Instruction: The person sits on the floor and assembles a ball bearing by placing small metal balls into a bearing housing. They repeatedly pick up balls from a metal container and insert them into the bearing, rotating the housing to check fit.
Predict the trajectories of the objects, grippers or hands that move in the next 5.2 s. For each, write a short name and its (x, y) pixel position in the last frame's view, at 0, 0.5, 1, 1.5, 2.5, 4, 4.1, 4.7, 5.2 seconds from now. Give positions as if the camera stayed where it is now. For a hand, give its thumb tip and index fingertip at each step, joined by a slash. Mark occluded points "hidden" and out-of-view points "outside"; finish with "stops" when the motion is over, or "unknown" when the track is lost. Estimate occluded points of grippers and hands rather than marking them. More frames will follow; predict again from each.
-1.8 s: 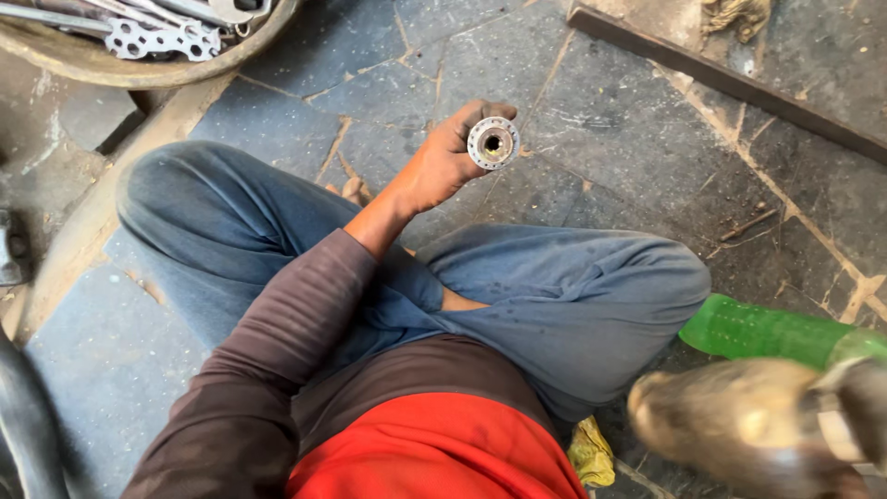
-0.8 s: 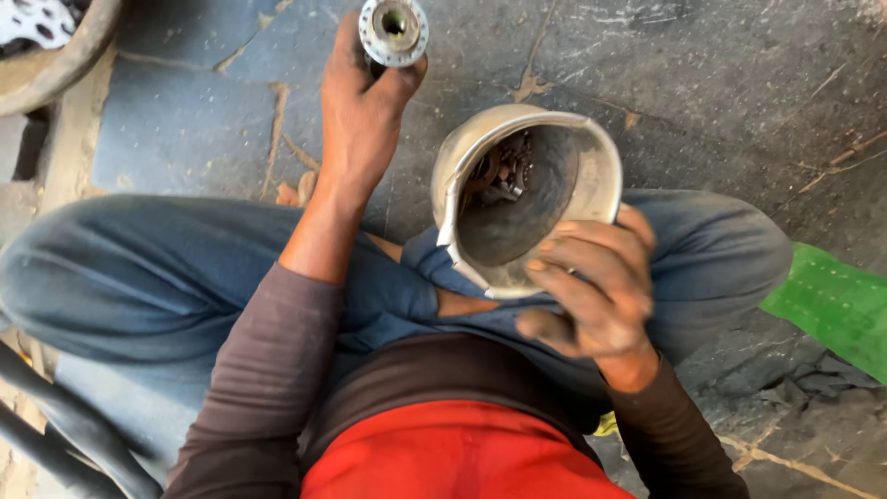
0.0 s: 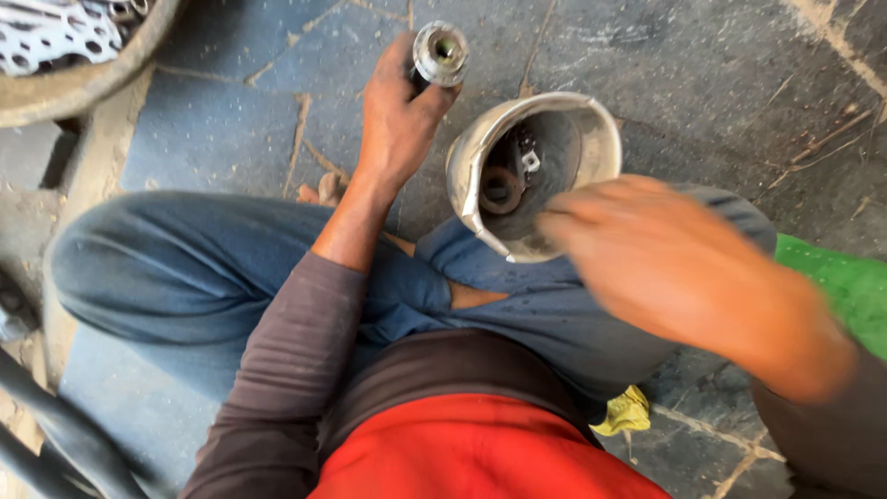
silver bicycle wheel hub: (438, 55) (438, 62) (464, 77) (460, 74) (449, 72) (494, 128) (494, 129) (476, 94) (413, 60)
dented metal container: (534, 175) (534, 175) (531, 171) (523, 167) (537, 142) (565, 177) (565, 174) (569, 101) (569, 101)
handful of bearing balls and small nuts: hidden hidden hidden hidden hidden hidden hidden (556, 116) (650, 67)
left hand: (452, 81)/(440, 61) (457, 78)/(443, 55) (478, 93)/(471, 25) (471, 96)/(471, 20) (464, 91)/(468, 14) (506, 152)/(524, 111) (506, 153)/(523, 111) (501, 106)/(500, 79) (450, 68)/(449, 25)
right hand: (586, 259)/(560, 231) (516, 207)/(515, 201) (529, 177)/(535, 173) (527, 172)/(532, 171) (538, 163)/(538, 164) (581, 203)/(575, 199) (581, 200)/(575, 197) (547, 98)/(535, 84) (733, 60)/(668, 2)

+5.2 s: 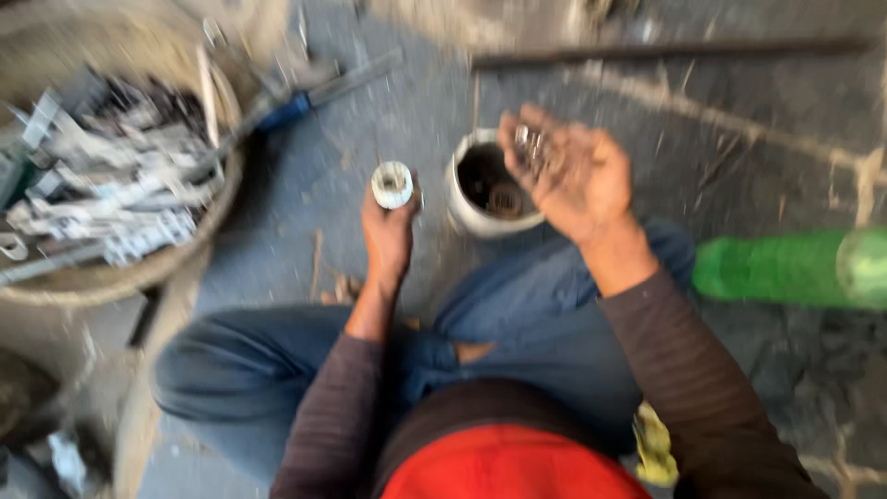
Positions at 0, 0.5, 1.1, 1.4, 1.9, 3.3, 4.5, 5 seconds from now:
silver bicycle wheel hub: (392, 186) (404, 184) (405, 182) (407, 183) (413, 187) (408, 206) (406, 216) (413, 220)
handful of bearing balls and small nuts: (535, 150) (536, 160) (525, 168) hidden hidden hidden hidden hidden
left hand: (416, 184)/(410, 162) (427, 183)/(420, 165) (426, 188)/(418, 171) (427, 187)/(418, 172) (429, 198)/(419, 164) (413, 213)/(404, 180) (419, 226)/(410, 192) (424, 229)/(415, 197)
right hand: (576, 132)/(530, 116) (542, 150)/(525, 122) (531, 140)/(513, 128) (537, 130)/(524, 128) (506, 186)/(488, 182) (440, 211)/(432, 228) (452, 218)/(450, 209) (431, 227)/(439, 223)

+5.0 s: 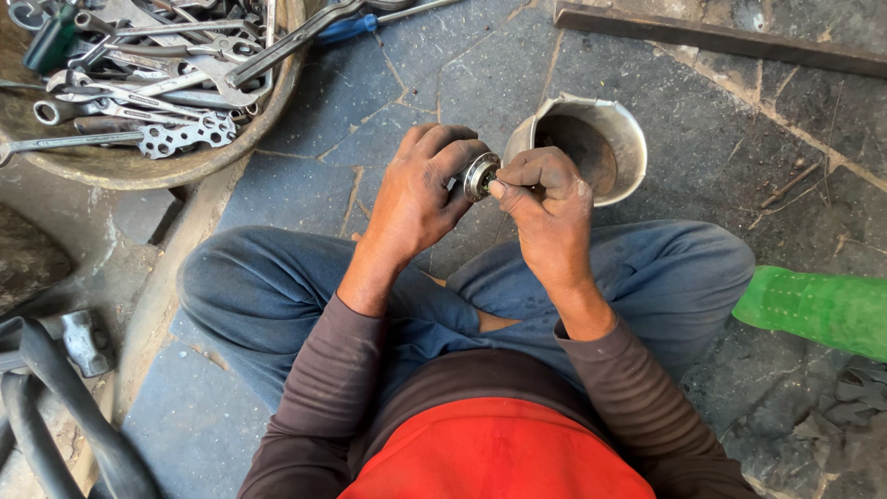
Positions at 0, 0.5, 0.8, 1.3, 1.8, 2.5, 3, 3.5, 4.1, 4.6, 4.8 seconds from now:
silver bicycle wheel hub: (475, 175) (477, 186) (475, 186) (480, 203) (478, 200) (484, 182) (415, 189) (428, 195) (431, 191) (448, 162) (451, 163)
dented metal container: (578, 151) (578, 151) (578, 151) (578, 151) (578, 151) (578, 151) (578, 151) (566, 191) (575, 152) stops
left hand: (485, 186)/(484, 150) (475, 196)/(482, 160) (477, 211)/(490, 165) (482, 226)/(501, 182) (481, 225)/(499, 180) (461, 190)/(484, 145) (402, 132)/(431, 148) (421, 139)/(447, 159) (423, 135)/(449, 153) (426, 111)/(459, 125) (429, 107)/(462, 123)
right hand: (493, 186)/(504, 184) (493, 188)/(504, 181) (527, 198)/(523, 184) (497, 219)/(490, 211) (490, 226)/(501, 213) (473, 210)/(517, 177) (573, 214)/(601, 185) (560, 261)/(562, 245) (567, 218)/(577, 203) (562, 160)/(566, 158) (558, 166)/(562, 162)

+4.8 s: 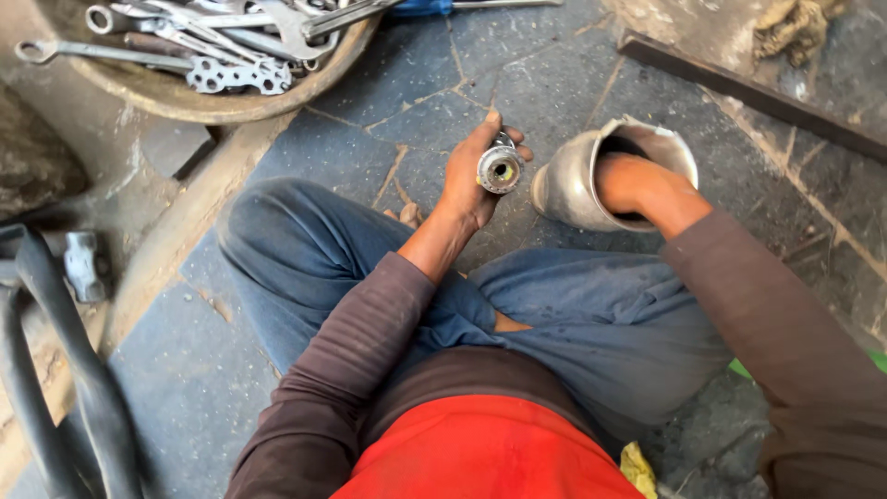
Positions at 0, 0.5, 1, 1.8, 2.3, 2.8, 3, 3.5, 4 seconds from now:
silver bicycle wheel hub: (500, 164) (482, 172) (475, 182) (474, 181) (478, 200) (490, 215) (500, 230) (497, 224) (513, 243)
dented metal container: (613, 176) (623, 180) (606, 221) (573, 208) (590, 211) (593, 217) (600, 225) (598, 221) (609, 230)
left hand: (493, 105)/(520, 127) (484, 113)/(509, 137) (478, 133)/(501, 154) (488, 125)/(511, 158) (499, 143)/(519, 180) (514, 152)/(531, 187) (525, 168)/(538, 205) (520, 164)/(536, 195) (538, 179)/(549, 221)
right hand: (594, 188)/(597, 185) (595, 237)/(602, 204) (541, 284)/(571, 238) (515, 271)/(540, 221) (522, 268)/(547, 224) (567, 277)/(577, 244) (533, 211)/(531, 198) (567, 295)/(568, 269) (543, 249)/(543, 253)

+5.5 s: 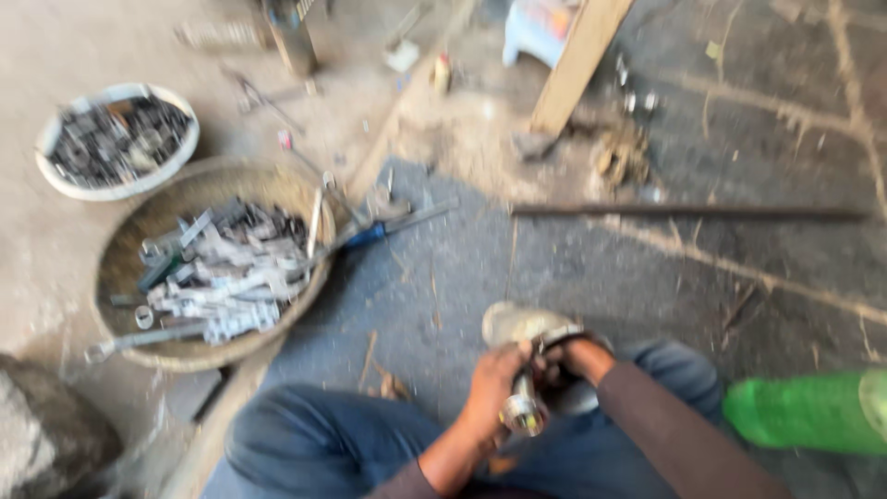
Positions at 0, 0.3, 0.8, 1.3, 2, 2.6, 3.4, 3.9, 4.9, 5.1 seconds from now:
silver bicycle wheel hub: (523, 401) (517, 387) (498, 375) (474, 360) (446, 345) (435, 351) (437, 352) (438, 353) (433, 333) (441, 335)
dented metal container: (546, 355) (550, 350) (543, 346) (529, 330) (507, 301) stops
handful of bearing balls and small nuts: hidden hidden hidden (529, 336) (528, 310) (528, 306) (529, 308) (531, 314) (478, 377) (479, 376)
left hand: (525, 340)/(538, 359) (515, 334)/(528, 352) (493, 323)/(508, 341) (464, 313)/(484, 332) (434, 298)/(453, 311) (424, 304)/(444, 317) (425, 307)/(445, 320) (424, 308)/(445, 320) (406, 297)/(426, 303) (411, 296)/(429, 304)
right hand: (518, 360)/(512, 358) (514, 358)/(510, 354) (516, 328)/(505, 324) (540, 322)/(522, 319) (533, 300)/(518, 290) (541, 299)/(525, 280) (538, 302)/(526, 292) (533, 297)/(519, 291) (470, 355)/(466, 350) (471, 346)/(470, 345)

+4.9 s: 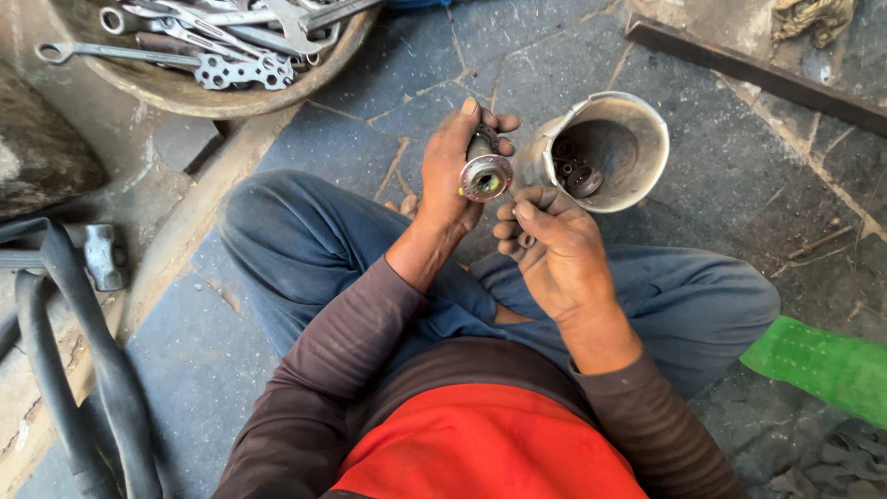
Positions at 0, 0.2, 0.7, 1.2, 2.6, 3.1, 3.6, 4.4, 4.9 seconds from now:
silver bicycle wheel hub: (484, 164) (494, 169) (501, 177) (500, 176) (495, 174) (494, 175) (496, 177) (497, 179) (502, 187)
handful of bearing balls and small nuts: (525, 234) (524, 233) (532, 235) (533, 231) (551, 219) (602, 213) (570, 227) (536, 237) hidden
left hand: (466, 104)/(487, 121) (474, 105)/(491, 124) (488, 111)/(496, 132) (494, 113)/(497, 133) (486, 110)/(497, 133) (486, 111)/(497, 134) (485, 111)/(497, 133) (487, 110)/(499, 133) (497, 120)/(500, 134)
right hand: (526, 206)/(522, 198) (529, 195)/(527, 194) (543, 187)/(538, 192) (549, 198)/(537, 197) (555, 217)/(559, 201) (617, 196)/(612, 179) (585, 206)/(572, 204) (544, 211)/(534, 214) (531, 214)/(536, 220)

